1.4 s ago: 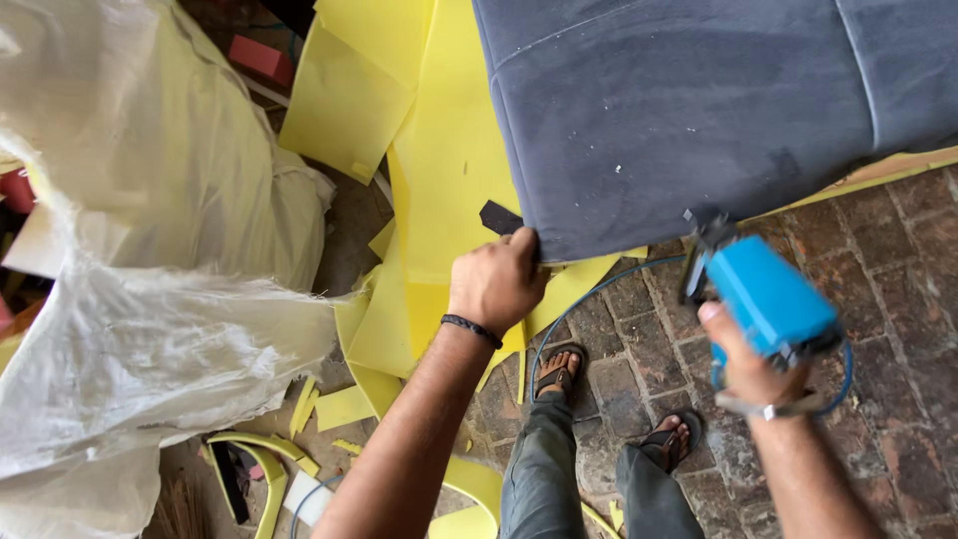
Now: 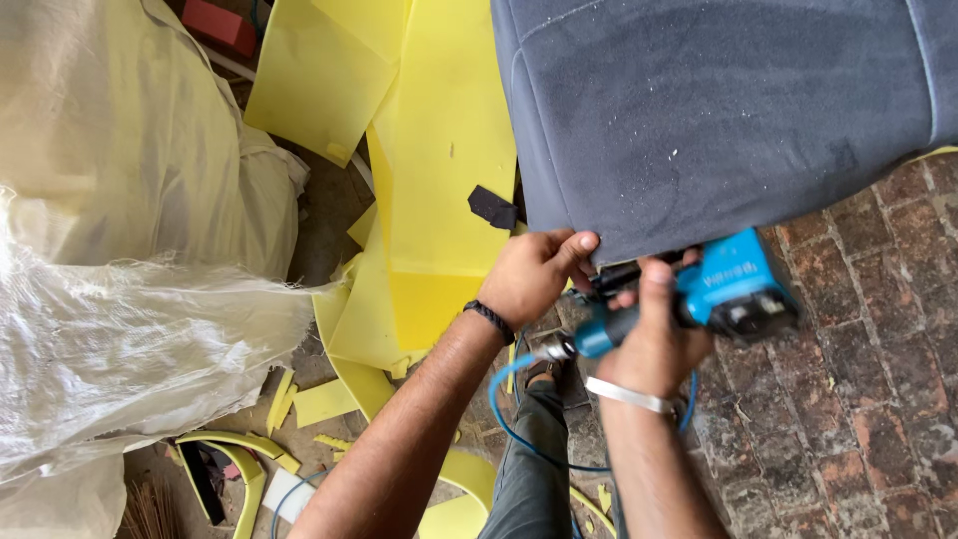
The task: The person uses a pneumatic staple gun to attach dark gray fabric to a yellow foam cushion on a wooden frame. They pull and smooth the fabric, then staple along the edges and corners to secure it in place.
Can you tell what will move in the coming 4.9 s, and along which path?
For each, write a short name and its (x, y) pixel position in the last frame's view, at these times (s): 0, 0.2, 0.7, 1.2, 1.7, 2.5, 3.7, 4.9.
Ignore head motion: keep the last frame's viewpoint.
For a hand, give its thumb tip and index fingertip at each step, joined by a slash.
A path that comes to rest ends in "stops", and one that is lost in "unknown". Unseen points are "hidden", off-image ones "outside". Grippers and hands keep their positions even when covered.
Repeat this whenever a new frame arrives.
blue pneumatic staple gun: (704, 293) (712, 274) (690, 265) (637, 308) (616, 312) (855, 305) (770, 275) (673, 304)
dark gray upholstery fabric: (718, 112) (715, 114) (739, 94) (751, 94) (750, 100) outside (874, 19) (765, 42)
left hand: (594, 231)/(584, 265) (592, 228)/(572, 256) (630, 240)/(625, 126) (597, 248)/(633, 138) (565, 272)/(624, 140) (813, 191)/(879, 107) (744, 227)/(862, 72) (623, 235)/(705, 116)
right hand: (654, 263)/(681, 254) (632, 238)/(655, 243) (631, 251)/(664, 239) (613, 314)/(623, 311) (609, 310)/(616, 297) (809, 309)/(823, 309) (740, 269)/(749, 274) (670, 298)/(676, 277)

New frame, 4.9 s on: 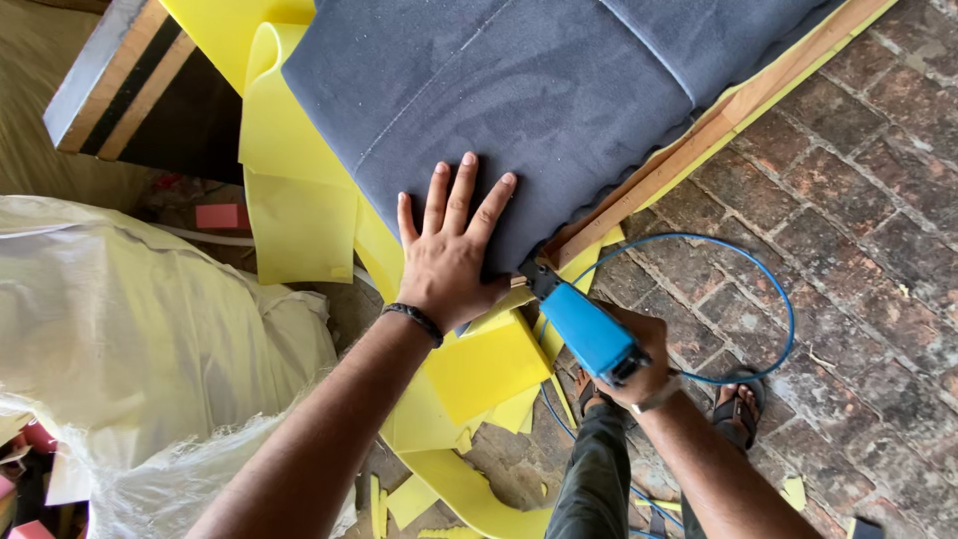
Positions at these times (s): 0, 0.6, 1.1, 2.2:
blue pneumatic staple gun: (585, 326) (573, 335) (575, 355) (760, 190)
dark gray upholstery fabric: (524, 105) (517, 119) (516, 115) outside
left hand: (508, 289)/(508, 178) (478, 251)/(504, 181) (472, 241)/(502, 184) (498, 302)/(507, 177)
right hand: (580, 322)/(578, 301) (566, 340)/(564, 319) (564, 362)/(571, 351) (771, 151)/(712, 144)

